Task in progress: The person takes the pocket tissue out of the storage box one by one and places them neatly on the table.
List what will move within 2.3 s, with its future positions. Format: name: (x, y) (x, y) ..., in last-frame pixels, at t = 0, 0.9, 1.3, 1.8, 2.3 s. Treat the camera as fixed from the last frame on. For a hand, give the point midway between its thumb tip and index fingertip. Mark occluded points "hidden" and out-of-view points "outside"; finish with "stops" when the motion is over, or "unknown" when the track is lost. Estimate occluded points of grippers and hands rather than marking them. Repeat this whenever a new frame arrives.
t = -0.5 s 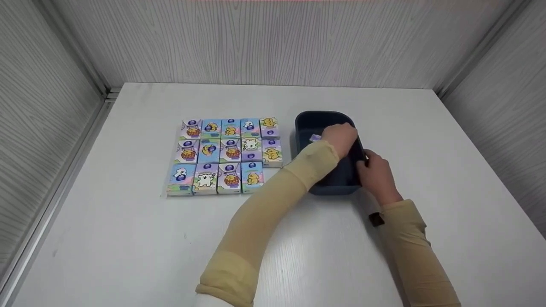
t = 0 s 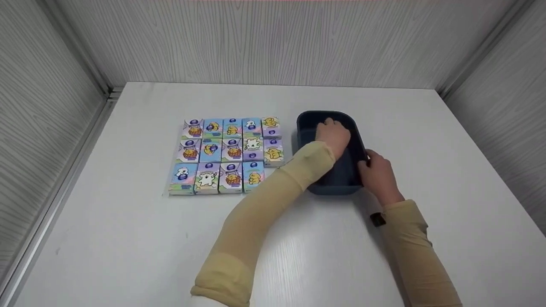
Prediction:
purple pocket tissue pack with yellow cartoon: (321, 134) (326, 126) (295, 177) (278, 186) (282, 179)
left hand: (336, 133) (322, 123) (290, 175) (286, 199) (286, 195)

